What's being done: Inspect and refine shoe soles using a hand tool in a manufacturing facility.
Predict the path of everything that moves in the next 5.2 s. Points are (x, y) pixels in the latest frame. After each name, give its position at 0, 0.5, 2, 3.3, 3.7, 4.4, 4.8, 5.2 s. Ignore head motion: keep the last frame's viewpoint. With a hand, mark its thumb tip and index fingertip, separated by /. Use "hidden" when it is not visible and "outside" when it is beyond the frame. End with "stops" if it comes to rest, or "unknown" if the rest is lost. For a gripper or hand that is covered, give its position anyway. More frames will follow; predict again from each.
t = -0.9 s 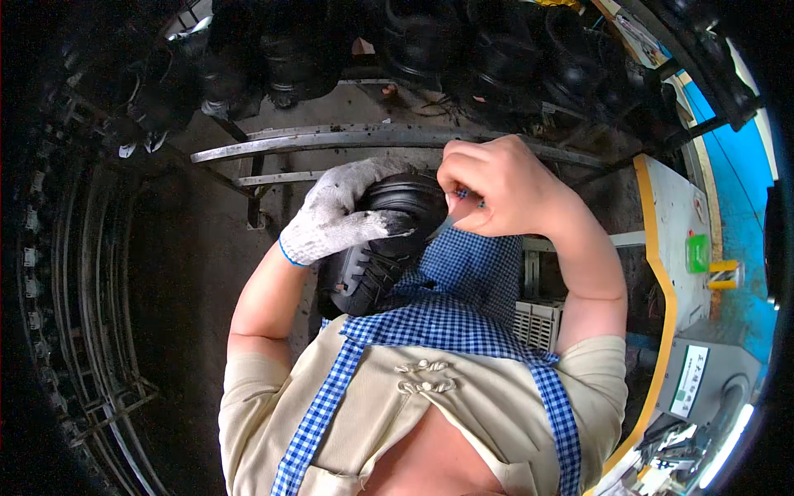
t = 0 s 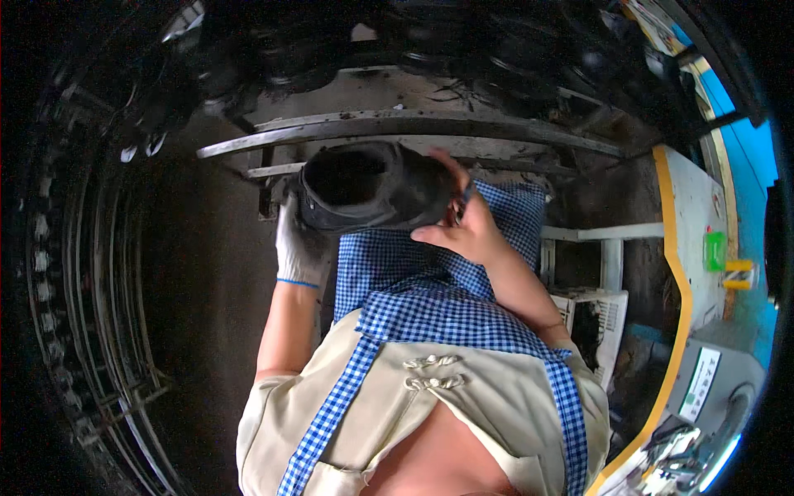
black leather shoe: (376, 187) (384, 197) (380, 188) (328, 202) (186, 132) hidden hidden hidden
small thin hand tool: (463, 202) hidden hidden (481, 226) (385, 216) (424, 193) (438, 188) (592, 201)
left hand: (287, 194)/(308, 178) (341, 222)/(337, 188) (403, 250)/(405, 221) (270, 212)/(238, 180) (360, 251)/(280, 195) unknown
right hand: (412, 240)/(432, 156) (402, 232)/(419, 153) (426, 234)/(431, 158) (429, 262)/(422, 199) (321, 194)/(317, 138) (378, 213)/(382, 159) (399, 201)/(400, 166) (561, 177)/(571, 159)

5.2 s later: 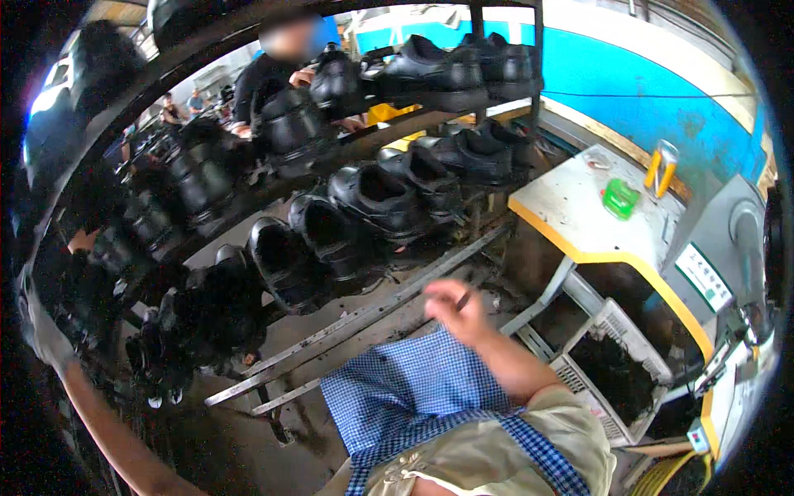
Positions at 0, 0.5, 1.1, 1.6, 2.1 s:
black leather shoe: (511, 68) (511, 68) (572, 82) (406, 338) (364, 365)
small thin hand tool: (463, 300) (551, 85) (521, 173) (465, 293) hidden
left hand: (54, 310)/(40, 291) (280, 414)/(263, 398) (337, 408)/(329, 394) (378, 367)/(368, 340) (370, 377)/(376, 363)
right hand: (428, 307)/(427, 290) (526, 78)/(547, 73) (589, 100)/(626, 98) (428, 346)/(429, 289) (392, 363)/(379, 343)

